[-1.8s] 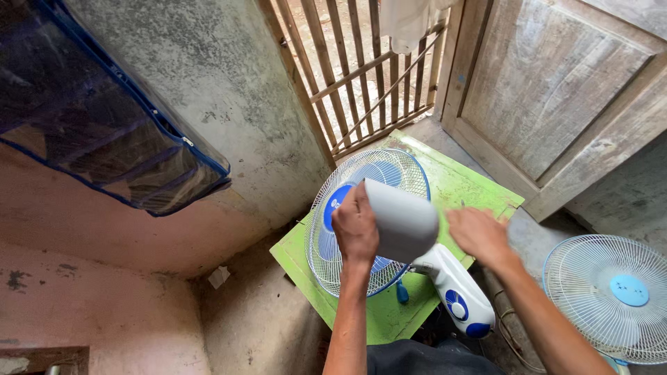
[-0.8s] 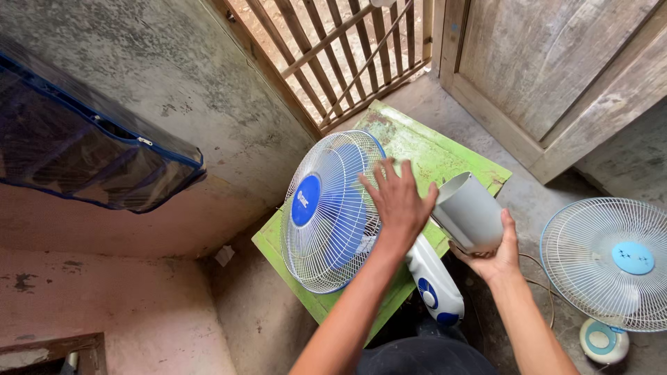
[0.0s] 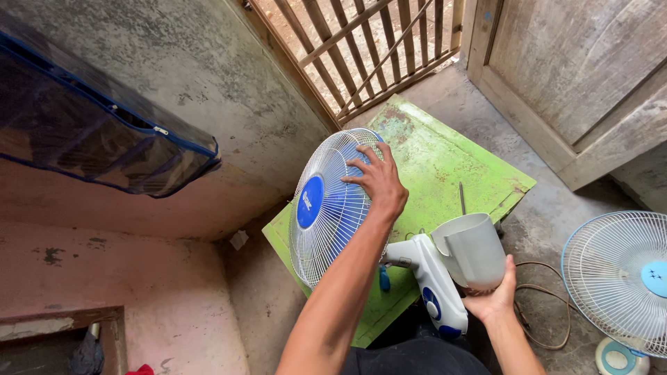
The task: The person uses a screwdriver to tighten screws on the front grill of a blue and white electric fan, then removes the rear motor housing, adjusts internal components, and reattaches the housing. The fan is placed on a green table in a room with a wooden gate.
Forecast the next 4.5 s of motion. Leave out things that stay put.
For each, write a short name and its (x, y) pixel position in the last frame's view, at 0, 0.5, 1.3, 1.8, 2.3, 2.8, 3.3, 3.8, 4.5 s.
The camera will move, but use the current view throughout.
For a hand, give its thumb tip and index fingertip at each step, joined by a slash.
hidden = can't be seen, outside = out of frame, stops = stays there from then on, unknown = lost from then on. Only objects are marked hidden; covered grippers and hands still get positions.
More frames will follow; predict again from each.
blue and white electric fan: (342, 219) (326, 221) (267, 243) (253, 250) (247, 254) (246, 257) (247, 259) (246, 260) (252, 258)
grey plastic motor housing: (470, 251) (459, 250) (389, 206) (360, 197) (333, 205) (365, 197) (352, 196) (360, 209) (372, 182)
left hand: (393, 191)/(377, 143) (350, 192)/(310, 142) (242, 252)/(180, 218) (209, 273)/(163, 243) (198, 280)/(158, 249) (194, 288)/(158, 259) (192, 297)/(158, 273) (185, 299)/(154, 275) (193, 294)/(160, 271)
right hand: (512, 255)/(479, 250) (501, 254)/(465, 248) (404, 186)/(400, 201) (359, 176)/(372, 187) (327, 183)/(349, 185) (371, 178)/(380, 186) (356, 180)/(378, 186) (352, 189)/(390, 191) (396, 228)/(413, 226)

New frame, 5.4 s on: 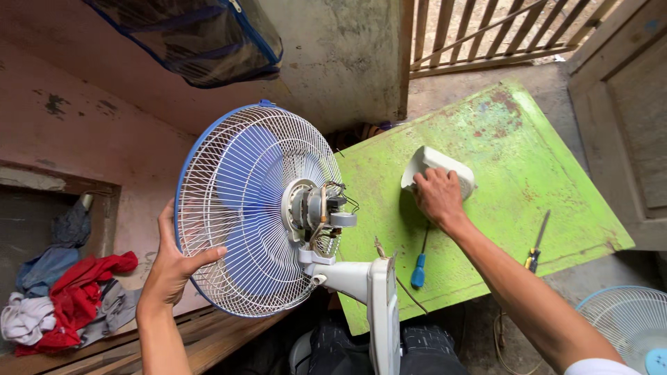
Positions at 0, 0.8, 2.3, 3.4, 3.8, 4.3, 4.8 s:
blue and white electric fan: (283, 217) (281, 225) (279, 231) stops
grey plastic motor housing: (440, 173) (459, 207) (463, 252) stops
blue-handled screwdriver: (421, 261) (421, 261) (417, 244) (348, 218) (350, 217) (344, 229) (348, 227)
left hand: (224, 254)/(181, 197) (227, 258)/(181, 196) (222, 272)/(176, 215) (224, 270)/(177, 214) stops
right hand: (416, 193)/(420, 182) (480, 239)/(476, 239) (409, 255)/(421, 245) (359, 218)/(361, 208) (361, 219)/(361, 208) (354, 232)/(354, 222) (356, 225)/(359, 217)

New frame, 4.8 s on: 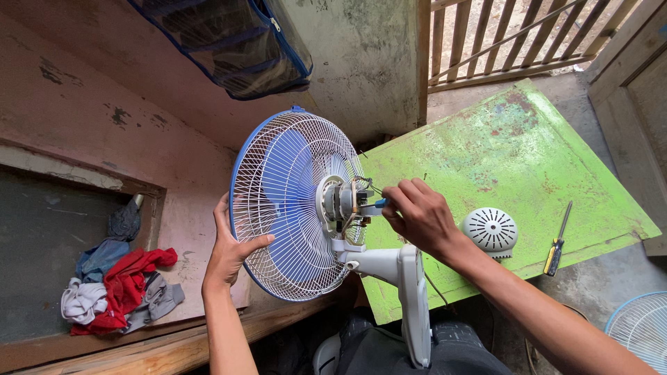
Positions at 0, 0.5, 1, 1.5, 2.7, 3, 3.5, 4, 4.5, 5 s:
blue-handled screwdriver: (380, 203) (368, 189) (366, 187) (384, 198) (395, 219) (409, 218) (380, 225) (379, 229) (383, 228) (386, 226)
right hand: (386, 205)/(389, 197) (367, 171)/(378, 171) (365, 165)/(374, 164) (394, 188)/(396, 179) (397, 222)/(396, 219) (413, 220)/(411, 217) (377, 231)/(381, 223) (377, 241)/(376, 230) (387, 236)/(381, 231) (387, 232)/(382, 230)

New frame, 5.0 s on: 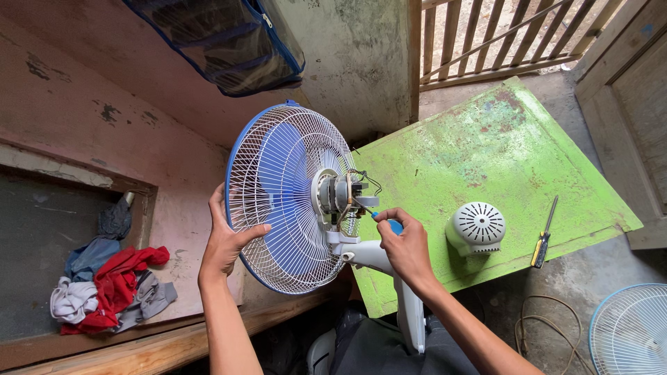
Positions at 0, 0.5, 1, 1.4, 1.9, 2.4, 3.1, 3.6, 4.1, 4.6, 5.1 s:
grey plastic motor housing: (476, 228) (476, 228) (476, 228) (476, 228) (476, 228) (454, 208) (408, 162) (371, 187) (348, 195) (330, 195) (326, 190)
blue-handled screwdriver: (379, 218) (381, 217) (466, 184) (501, 199) (490, 211) stops
right hand: (380, 223)/(376, 222) (393, 217)/(386, 215) (467, 192)/(463, 188) (506, 210)/(499, 200) (505, 213)/(517, 207) (448, 236)/(492, 204) (462, 182)/(472, 163) (422, 196)/(434, 177) (391, 198)/(408, 175) (372, 202)/(399, 173) (366, 199)/(396, 172)

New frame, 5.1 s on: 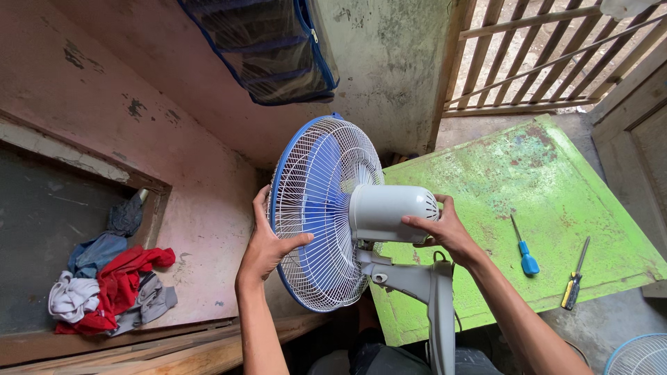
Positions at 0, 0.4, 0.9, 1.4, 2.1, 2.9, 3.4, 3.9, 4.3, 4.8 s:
blue and white electric fan: (342, 219) (341, 219) (344, 219) (345, 219) (346, 218) (313, 234) stops
grey plastic motor housing: (394, 214) (392, 212) (393, 213) (394, 216) (396, 214) (353, 232) stops
left hand: (315, 239)/(270, 184) (314, 240)/(269, 186) (314, 239)/(269, 185) (318, 236)/(275, 182) (317, 238)/(272, 182) (264, 259)/(238, 231) (260, 259)/(236, 232) (260, 261)/(236, 233) (261, 256)/(235, 228) (266, 254)/(240, 226)
right hand: (406, 221)/(433, 197) (406, 218)/(431, 194) (400, 223)/(431, 191) (402, 223)/(433, 202) (416, 216)/(409, 188) (353, 248)/(378, 213) (359, 240)/(372, 208) (352, 239)/(373, 207) (350, 230)/(369, 205) (355, 226)/(373, 208)

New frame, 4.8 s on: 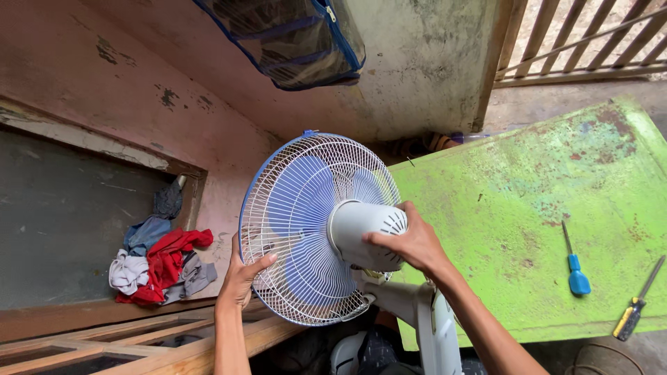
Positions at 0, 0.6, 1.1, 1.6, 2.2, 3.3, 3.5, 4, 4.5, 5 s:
blue and white electric fan: (328, 234) (317, 246) (310, 252) (308, 257) (315, 253) (329, 240) (335, 240) stops
grey plastic motor housing: (369, 234) (352, 251) (339, 259) (340, 259) (347, 255) (375, 237) (387, 232) (385, 231) (379, 236) (390, 226)
left hand: (275, 259)/(253, 225) (255, 282)/(241, 253) (248, 285)/(234, 264) (246, 288)/(235, 270) (256, 282)/(242, 262) (278, 247)/(257, 231) (290, 243)/(262, 225) (291, 239)/(261, 221) (292, 239)/(258, 222) (300, 235)/(265, 217)
right hand: (367, 238)/(393, 214) (363, 253)/(371, 224) (363, 238)/(351, 237) (359, 235)/(354, 232) (360, 263)/(359, 230) (410, 206)/(378, 224) (417, 201)/(385, 219) (398, 229)/(431, 200) (377, 247)/(410, 200) (393, 237)/(424, 190)

